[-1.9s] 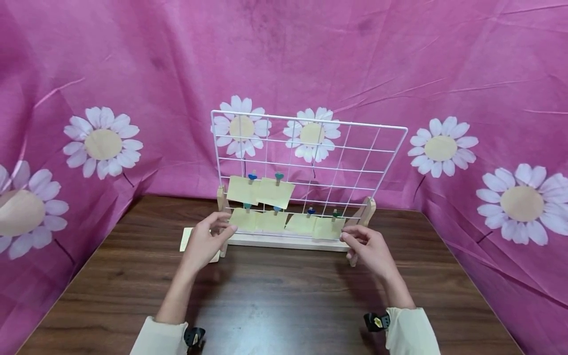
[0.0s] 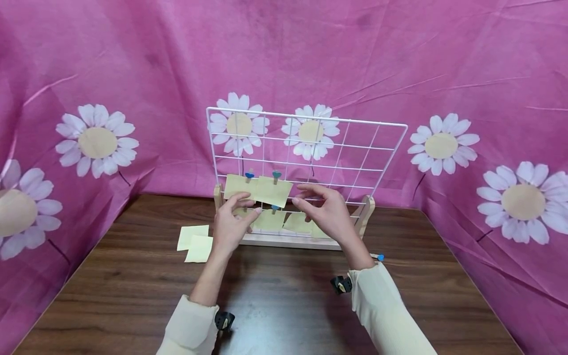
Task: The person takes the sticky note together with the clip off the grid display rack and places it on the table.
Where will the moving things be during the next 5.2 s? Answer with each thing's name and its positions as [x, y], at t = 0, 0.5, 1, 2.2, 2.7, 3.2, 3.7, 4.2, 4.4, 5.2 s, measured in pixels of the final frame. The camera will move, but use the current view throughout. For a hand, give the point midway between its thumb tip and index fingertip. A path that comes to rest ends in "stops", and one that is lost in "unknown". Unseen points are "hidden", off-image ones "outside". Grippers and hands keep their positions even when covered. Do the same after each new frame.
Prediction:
yellow sticky note: [272, 192] [272, 192] [272, 192] [269, 194] [270, 194] [270, 201] [262, 203] [255, 208] [255, 211] [246, 211]
wooden clip with teal top: [276, 177] [276, 177] [276, 177] [278, 177] [279, 176] [287, 178] [307, 188] [325, 196] [331, 200] [351, 208]
left hand: [260, 202] [260, 202] [261, 200] [260, 198] [258, 200] [257, 206] [249, 209] [242, 216] [241, 219] [234, 220]
right hand: [300, 194] [287, 181] [278, 173] [279, 173] [283, 171] [292, 175] [317, 184] [334, 195] [342, 201] [363, 210]

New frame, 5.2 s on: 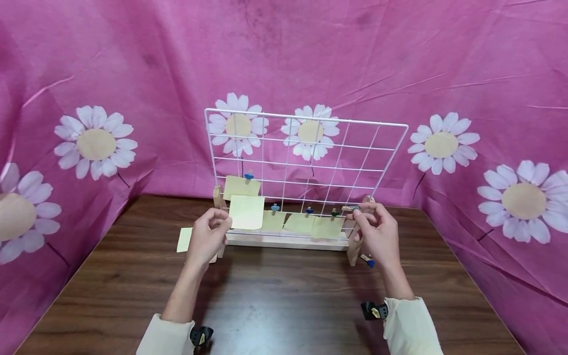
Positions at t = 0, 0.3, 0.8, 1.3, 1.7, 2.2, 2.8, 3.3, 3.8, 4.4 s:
yellow sticky note: [246, 212] [243, 216] [240, 222] [239, 230] [239, 237] [239, 244] [238, 251] [237, 255] [238, 259] [238, 260]
wooden clip with teal top: [351, 208] [358, 214] [366, 222] [373, 226] [373, 232] [374, 237] [369, 245] [368, 248] stops
left hand: [234, 222] [231, 226] [229, 232] [226, 240] [226, 247] [226, 255] [227, 261] [226, 263] [226, 266] [225, 268]
right hand: [364, 211] [371, 215] [377, 222] [386, 228] [386, 234] [388, 238] [383, 247] [382, 250] stops

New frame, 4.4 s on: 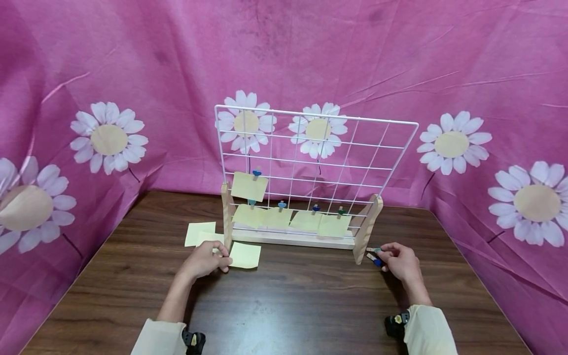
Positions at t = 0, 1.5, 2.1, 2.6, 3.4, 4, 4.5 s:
left hand: [232, 263] [238, 239] [237, 218] [240, 207] [242, 194] [243, 190] [244, 190]
right hand: [389, 253] [376, 245] [357, 232] [329, 214] [294, 192] [277, 179] [263, 172]

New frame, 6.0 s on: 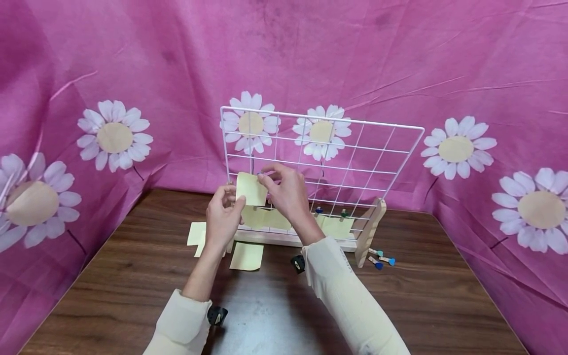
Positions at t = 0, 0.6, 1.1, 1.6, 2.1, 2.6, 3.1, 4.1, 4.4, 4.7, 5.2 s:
yellow sticky note: [251, 189] [251, 191] [254, 192] [256, 193] [259, 198] [259, 201] [260, 205] [260, 218] [260, 224] [261, 226] [260, 228]
wooden clip with blue top: [260, 177] [261, 176] [268, 175] [284, 174] [298, 183] [313, 194] [324, 203] [344, 216] [352, 220] [361, 226] [370, 234]
left hand: [246, 193] [244, 195] [243, 195] [246, 197] [248, 200] [248, 206] [250, 210] [249, 221] [249, 223] [249, 226] [249, 229]
right hand: [264, 173] [264, 171] [273, 167] [290, 168] [304, 180] [322, 190] [335, 201] [354, 216] [363, 221] [373, 225] [384, 236]

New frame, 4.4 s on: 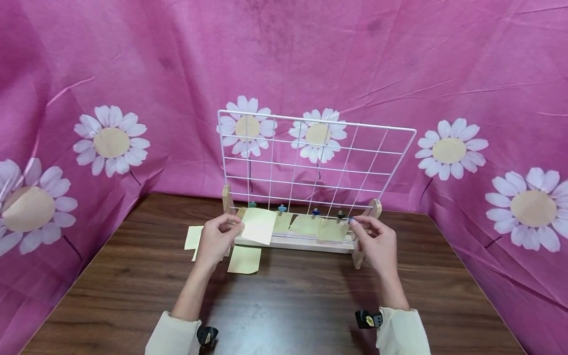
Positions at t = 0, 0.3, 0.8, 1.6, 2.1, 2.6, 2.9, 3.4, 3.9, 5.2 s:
yellow sticky note: [257, 226] [259, 228] [259, 230] [260, 240] [259, 245] [257, 251] [258, 256] [257, 260] [255, 262] [259, 260]
wooden clip with blue top: [349, 221] [357, 226] [367, 235] [373, 248] [375, 250] [376, 253] [374, 254] [374, 255] [373, 254] hidden
left hand: [246, 226] [246, 228] [246, 231] [245, 244] [244, 249] [243, 254] [243, 258] [242, 260] [241, 261] [266, 251]
right hand: [360, 221] [369, 226] [380, 237] [387, 250] [393, 253] [391, 257] [389, 258] [387, 260] [385, 260] [372, 254]

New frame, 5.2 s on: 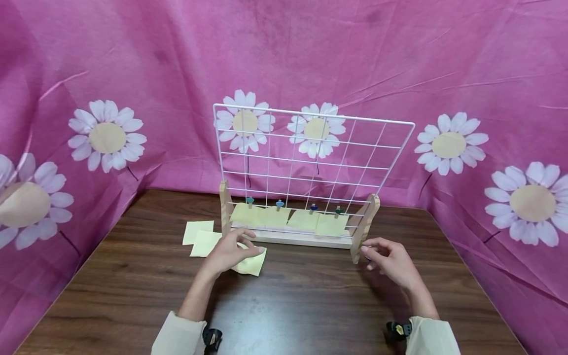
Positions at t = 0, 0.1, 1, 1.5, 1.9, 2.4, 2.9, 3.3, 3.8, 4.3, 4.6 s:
left hand: [264, 247] [267, 247] [289, 240] [300, 238] [308, 234] [318, 230] [323, 225] [325, 225] [328, 226] [331, 224] [333, 224]
right hand: [370, 250] [369, 248] [356, 232] [349, 221] [347, 214] [343, 210] stops

